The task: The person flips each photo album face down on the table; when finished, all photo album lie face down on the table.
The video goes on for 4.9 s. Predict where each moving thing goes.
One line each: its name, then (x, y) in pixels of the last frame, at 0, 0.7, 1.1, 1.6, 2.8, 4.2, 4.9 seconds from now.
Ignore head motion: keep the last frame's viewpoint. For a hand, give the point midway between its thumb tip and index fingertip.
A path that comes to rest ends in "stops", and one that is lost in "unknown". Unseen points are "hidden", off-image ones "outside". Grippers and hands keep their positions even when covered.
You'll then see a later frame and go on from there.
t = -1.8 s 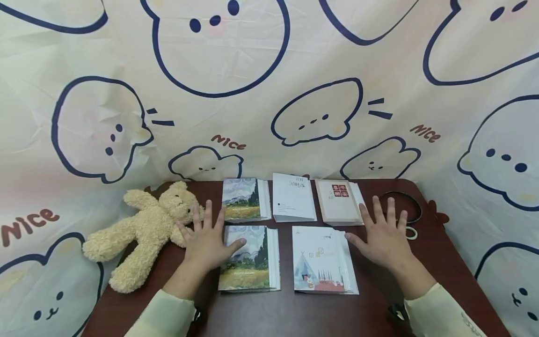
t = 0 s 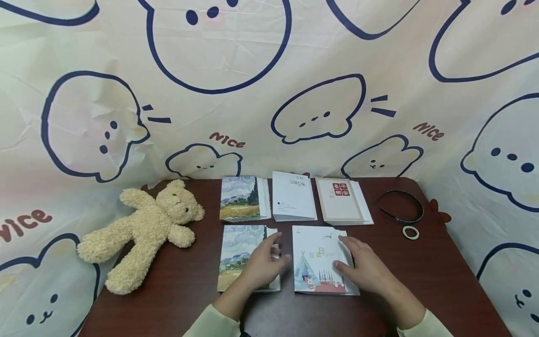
white and blue photo album with tent illustration: (323, 260) (323, 259) (322, 259) (317, 259) (305, 252) (295, 250) (302, 249)
left hand: (280, 244) (292, 252) (291, 251) (284, 250) (280, 245) (286, 240) (290, 242)
right hand: (332, 250) (326, 258) (325, 259) (319, 258) (308, 253) (295, 253) (303, 242)

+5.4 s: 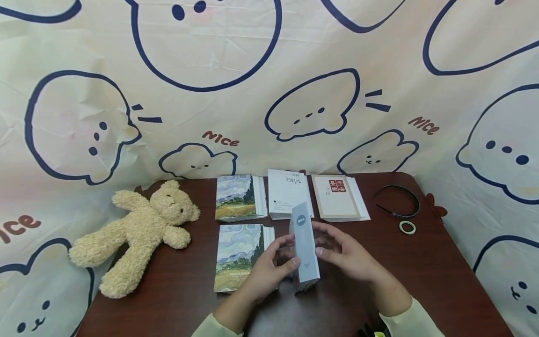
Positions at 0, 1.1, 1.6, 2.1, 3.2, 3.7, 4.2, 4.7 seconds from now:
white and blue photo album with tent illustration: (305, 248) (320, 253) (325, 254) stops
left hand: (292, 247) (296, 262) (296, 263) (298, 263) (299, 262) (291, 260) (277, 254) (258, 249)
right hand: (307, 237) (330, 240) (341, 243) (344, 246) (343, 251) (334, 248) (315, 246) (293, 248)

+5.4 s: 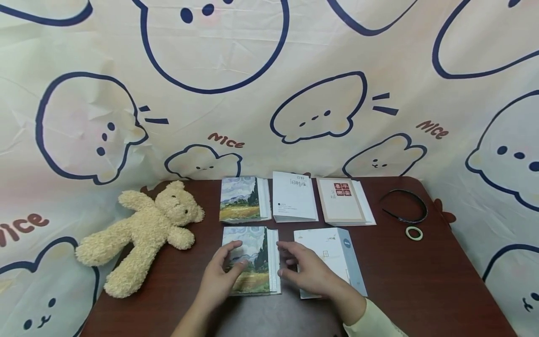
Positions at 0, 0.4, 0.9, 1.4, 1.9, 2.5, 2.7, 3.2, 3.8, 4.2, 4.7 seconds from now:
landscape painting photo album with green spine: (249, 260) (249, 261) (248, 261) (248, 261) (244, 262) (237, 261) (236, 260) (234, 259) stops
left hand: (239, 251) (230, 252) (223, 254) (222, 255) (216, 254) (207, 251) (206, 250) (207, 249) (211, 247) (214, 244) (216, 243)
right hand: (273, 256) (260, 263) (253, 268) (253, 269) (249, 269) (243, 269) (241, 269) (238, 266) stops

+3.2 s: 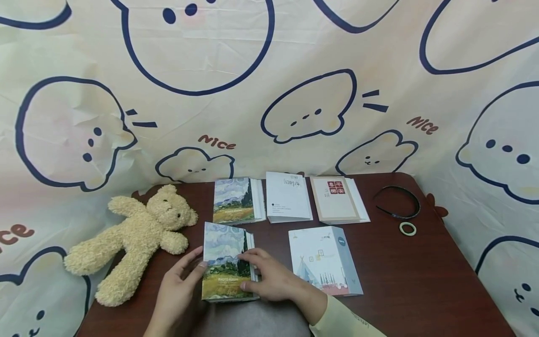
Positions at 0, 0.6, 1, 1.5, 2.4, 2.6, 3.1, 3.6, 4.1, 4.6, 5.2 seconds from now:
landscape painting photo album with green spine: (228, 262) (230, 261) (230, 259) (228, 258) (233, 258) (238, 257) (247, 256) (255, 256) (260, 257) (264, 259) (264, 261)
left hand: (200, 253) (204, 251) (207, 248) (209, 246) (219, 244) (224, 246) (232, 249) (240, 251) (247, 254) (247, 258) (248, 260)
right hand: (232, 269) (231, 268) (230, 268) (228, 268) (235, 257) (240, 251) (248, 246) (257, 243) (266, 243) (274, 243) (279, 245)

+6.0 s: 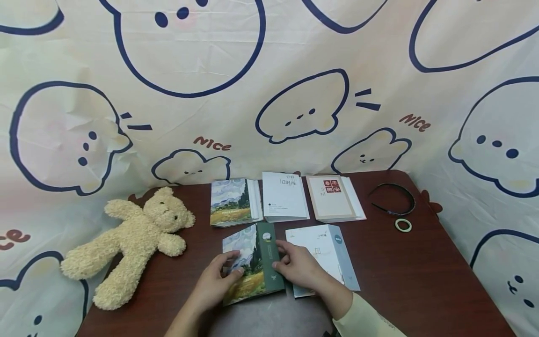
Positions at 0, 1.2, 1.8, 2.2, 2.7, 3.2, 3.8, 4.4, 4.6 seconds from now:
left hand: (237, 260) (229, 260) (230, 259) (238, 255) (249, 245) (260, 240) (282, 234) (298, 224) (302, 220)
right hand: (268, 252) (263, 260) (265, 260) (271, 256) (284, 248) (304, 240) (324, 233) (338, 221) (341, 217)

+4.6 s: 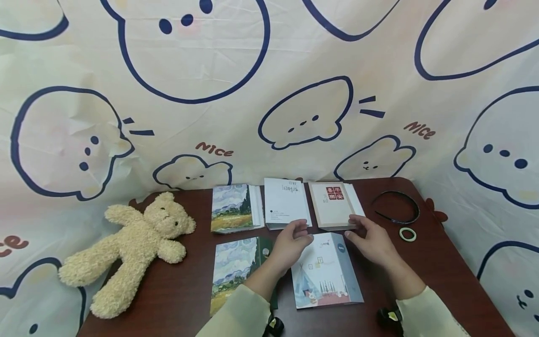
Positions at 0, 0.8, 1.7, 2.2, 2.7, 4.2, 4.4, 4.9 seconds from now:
beige photo album with red squares: (338, 205) (338, 205) (335, 204) (335, 204) (330, 204) (322, 199) stops
left hand: (305, 227) (313, 219) (315, 217) (315, 216) (312, 216) (305, 209) stops
right hand: (344, 224) (348, 214) (343, 212) (342, 212) (339, 212) (328, 208) (327, 208) (322, 206)

